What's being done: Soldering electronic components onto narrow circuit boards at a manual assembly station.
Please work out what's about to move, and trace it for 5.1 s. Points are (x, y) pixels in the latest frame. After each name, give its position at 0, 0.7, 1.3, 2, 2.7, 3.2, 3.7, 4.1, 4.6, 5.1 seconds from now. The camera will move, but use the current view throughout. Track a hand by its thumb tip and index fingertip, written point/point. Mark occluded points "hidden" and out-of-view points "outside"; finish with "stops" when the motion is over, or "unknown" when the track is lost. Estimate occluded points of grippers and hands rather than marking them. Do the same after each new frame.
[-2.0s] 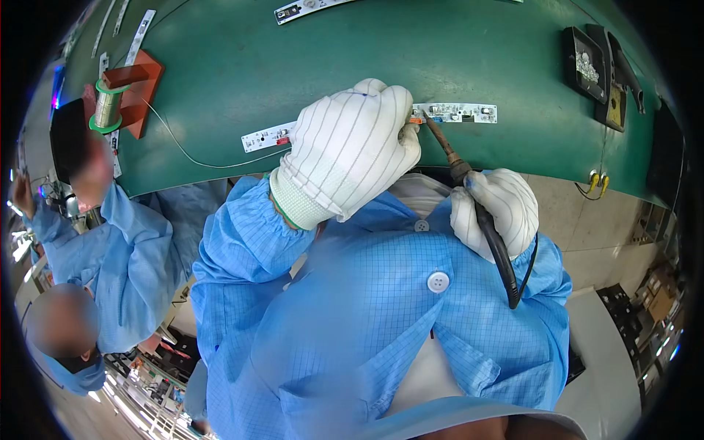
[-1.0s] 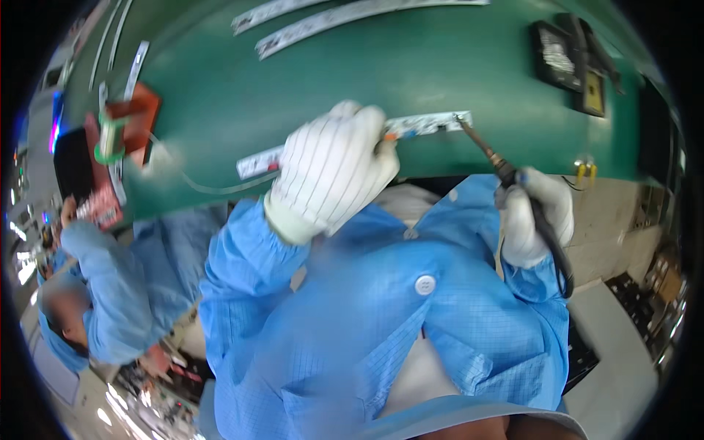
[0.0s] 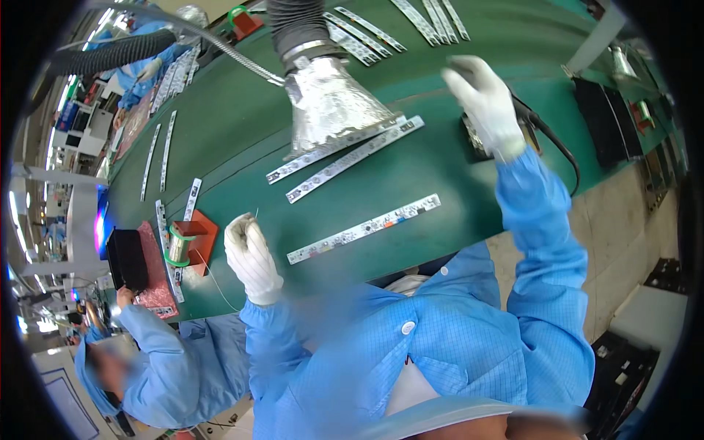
solder wire: (220, 288) (203, 239) (254, 211) (248, 248) hidden hidden (213, 301) (213, 299) (206, 317) (192, 258)
narrow white circuit board: (347, 44) (281, 60) (286, 86) (285, 136) (295, 138) (306, 152) (390, 105) stops
bunch of narrow circuit boards: (368, 33) (368, 33) (383, 36) (408, 42) (443, 163) (414, 173) (390, 152) (390, 149) (384, 160) (384, 160)
narrow white circuit board: hidden hidden hidden hidden hidden hidden (400, 176) (382, 179) stops
bunch of narrow circuit boards: (435, 20) (435, 20) (435, 20) (435, 20) (435, 20) (435, 20) (435, 20) (435, 20) (435, 20) (415, 21)
left hand: (253, 225)/(252, 220) (287, 92)/(277, 93) (272, 110)/(264, 107) (259, 159)/(251, 153) (280, 159)/(266, 148) (284, 173)/(276, 153) (317, 239)/(305, 217) (322, 244)/(319, 229) (318, 265)/(314, 250) (285, 204)/(284, 196)
right hand: (449, 74)/(454, 63) (355, 50)/(357, 33) (391, 60)/(389, 52) (368, 47)/(370, 54) (397, 206)/(411, 190) (381, 205)/(398, 191) (382, 208)/(381, 196) (432, 168)/(417, 158) (428, 163)/(418, 148) (400, 19)/(443, 12)

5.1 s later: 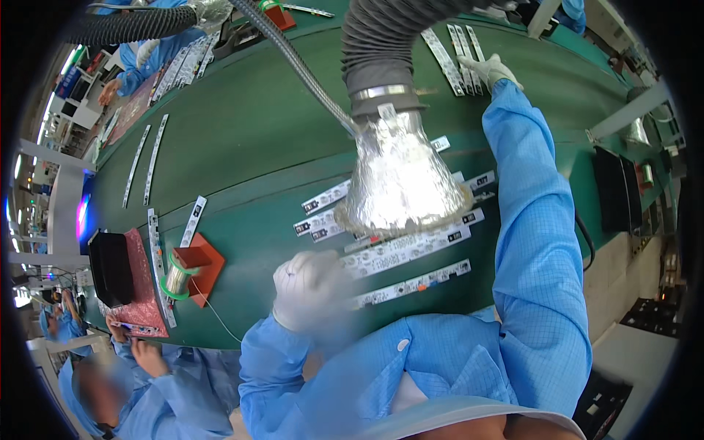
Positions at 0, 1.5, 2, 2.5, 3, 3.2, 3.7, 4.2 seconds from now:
solder wire: (220, 321) (328, 399) (347, 401) (337, 392) (342, 387) (347, 390) (306, 389) (271, 386)
bunch of narrow circuit boards: (460, 57) (579, 201) (589, 208) (587, 207) (586, 210) (584, 212) (577, 215) (577, 215)
left hand: (334, 264)/(337, 258) (400, 343)/(401, 334) (422, 342)/(420, 333) (411, 340)/(410, 332) (421, 321)/(422, 311) (424, 319)/(424, 311) (424, 332)/(421, 320) (361, 350)/(355, 345)
right hand: (458, 59)/(497, 59) (590, 214)/(601, 189) (601, 222)/(601, 208) (600, 217)/(602, 211) (591, 226)/(590, 222) (588, 231)/(588, 227) (616, 248)/(619, 235) (575, 239)/(577, 223)

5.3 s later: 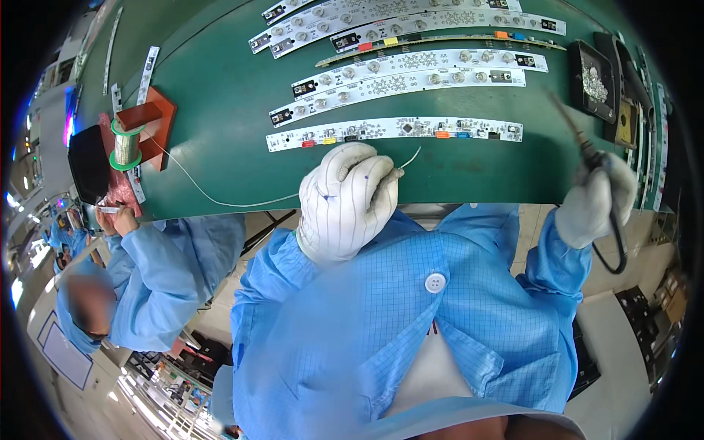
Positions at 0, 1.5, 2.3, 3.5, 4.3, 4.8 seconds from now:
soldering iron: (594, 163) (468, 200) (610, 160) (551, 132) (583, 139) (589, 147)
solder wire: (231, 205) (225, 209) (238, 204) (192, 218) (203, 198) (203, 199)
narrow white circuit board: (398, 128) (398, 128) (398, 128) (396, 130) (414, 120) (413, 119)
left hand: (390, 174)/(386, 164) (393, 156)/(389, 141) (393, 159)/(392, 151) (265, 147)/(261, 153) (268, 141)/(250, 138) (270, 142)/(253, 139)
right hand: (593, 168)/(603, 155) (458, 207)/(463, 199) (606, 164)/(615, 162) (521, 138)/(530, 129) (554, 153)/(584, 146) unknown

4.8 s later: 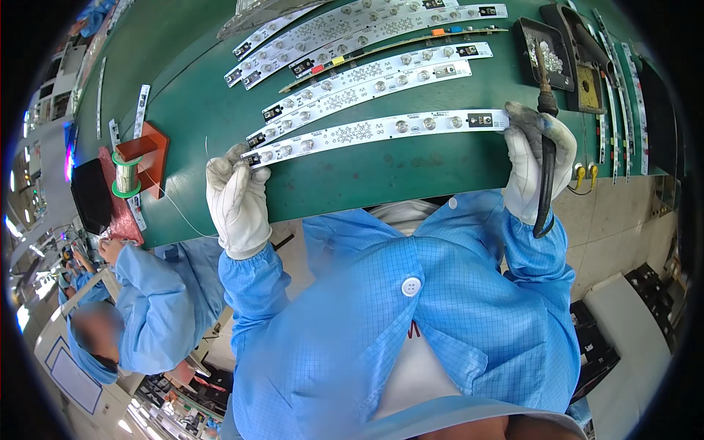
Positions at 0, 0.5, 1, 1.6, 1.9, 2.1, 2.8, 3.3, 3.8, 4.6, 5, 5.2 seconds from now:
soldering iron: (552, 120) (558, 127) (556, 134) (540, 130) (536, 121) (534, 114) (528, 120) (521, 127) (515, 126) (507, 135) (502, 120) (508, 118)
solder wire: (187, 222) (175, 237) (167, 247) (139, 241) (169, 147) (193, 103) (162, 253) (181, 252) (186, 244) (195, 243) (202, 229) (212, 220)
narrow white circuit board: (376, 130) (374, 137) (371, 144) (189, 210) (128, 81) (161, 36) hidden hidden hidden hidden hidden hidden
narrow white circuit board: (354, 96) (354, 96) (354, 96) (354, 96) (354, 96) (354, 96) (363, 137) (365, 145) stops
left hand: (241, 167)/(226, 166) (240, 189)/(223, 192) (234, 208)/(216, 209) (121, 319)/(110, 311) (116, 137)/(112, 133) (156, 45)/(147, 50) (249, 189)/(242, 196) (285, 239)/(279, 234) (330, 211)/(317, 196) (327, 206)/(314, 202) (329, 195)/(325, 188) (338, 193)/(337, 183)

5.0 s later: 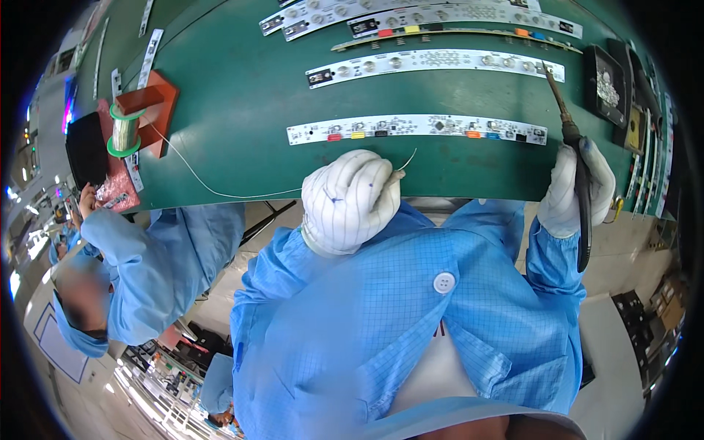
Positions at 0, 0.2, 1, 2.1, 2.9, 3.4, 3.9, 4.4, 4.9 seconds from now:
soldering iron: (574, 145) (581, 146) (591, 157) (578, 153) (589, 144) (595, 159) (607, 148) (607, 148) (602, 143)
solder wire: (225, 196) (241, 186) (287, 126) (271, 148) (202, 195) (192, 199) (210, 178) (210, 177) (198, 182)
narrow white circuit board: (420, 125) (420, 125) (420, 125) (420, 125) (420, 125) (438, 120) (448, 116) (449, 116) (439, 116)
left hand: (384, 173)/(387, 166) (396, 174)/(403, 165) (483, 151)/(490, 133) (463, 149)/(467, 140) (289, 133)/(277, 129) (290, 128)/(285, 136) (280, 123)/(261, 115) (283, 124)/(260, 119) (277, 134)/(253, 129)
right hand: (563, 147)/(585, 145) (578, 151)/(593, 142) (594, 157)/(593, 142) (584, 158)/(585, 142) (573, 140)/(578, 125) (569, 149)/(584, 142) (584, 160)/(608, 143) (576, 159)/(607, 145) (575, 152)/(600, 139)

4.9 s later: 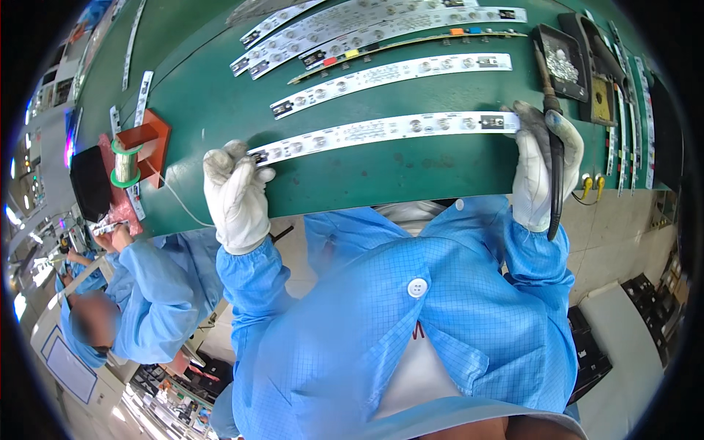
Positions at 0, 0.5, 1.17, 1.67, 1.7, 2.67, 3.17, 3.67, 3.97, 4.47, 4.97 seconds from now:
soldering iron: (552, 119) (549, 133) (550, 144) (557, 113) (558, 115) (539, 140) (538, 152) (541, 159) (540, 153) (553, 125) (543, 146)
solder wire: (185, 207) (179, 226) (171, 232) (155, 223) (155, 222) (168, 244) (185, 255) (216, 228) (224, 206) (247, 190) (246, 173)
narrow white circuit board: (383, 129) (369, 147) (366, 148) (107, 107) (108, 87) (88, 116) stops
narrow white circuit board: (387, 74) (387, 74) (387, 74) (387, 74) (387, 74) (388, 123) (380, 143) stops
left hand: (246, 164)/(227, 161) (260, 183)/(235, 182) (253, 186)/(231, 187) (87, 233)/(79, 220) (86, 204)/(85, 194) (257, 172)/(245, 172) (288, 229)/(269, 233) (374, 219)/(366, 202) (397, 207)/(392, 189) (401, 195)/(402, 183) (416, 171)/(415, 153)
right hand: (525, 135)/(549, 116) (524, 133)/(540, 113) (525, 134)/(540, 114) (534, 120)/(547, 108) (537, 121)/(550, 110) (513, 129)/(524, 109) (516, 146)/(526, 130) (516, 146)/(526, 133) (516, 141)/(526, 127) (537, 133)/(552, 116) (549, 151)/(550, 130)

